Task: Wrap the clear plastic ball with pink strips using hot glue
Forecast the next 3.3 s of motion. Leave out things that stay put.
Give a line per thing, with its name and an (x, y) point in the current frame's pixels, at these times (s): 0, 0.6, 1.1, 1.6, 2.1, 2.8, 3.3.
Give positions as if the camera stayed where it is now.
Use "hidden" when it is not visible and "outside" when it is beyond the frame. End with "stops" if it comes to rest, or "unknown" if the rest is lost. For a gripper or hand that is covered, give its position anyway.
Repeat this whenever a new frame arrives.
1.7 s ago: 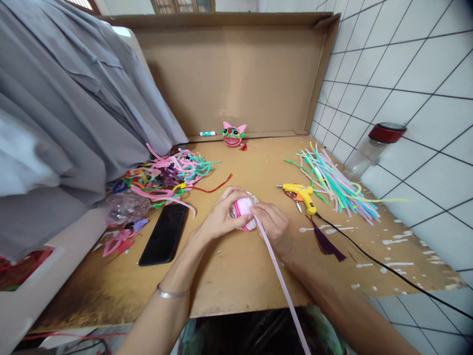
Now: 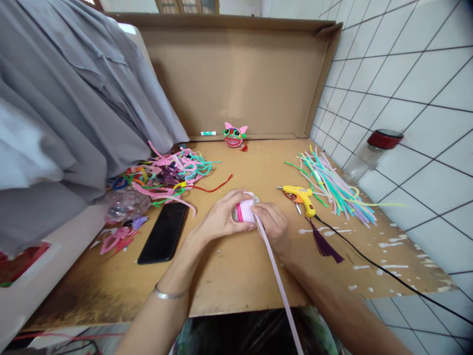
long light pink pipe cleaner: (278, 276) (277, 276) (279, 276) (272, 274) (263, 270) (276, 274) (276, 277)

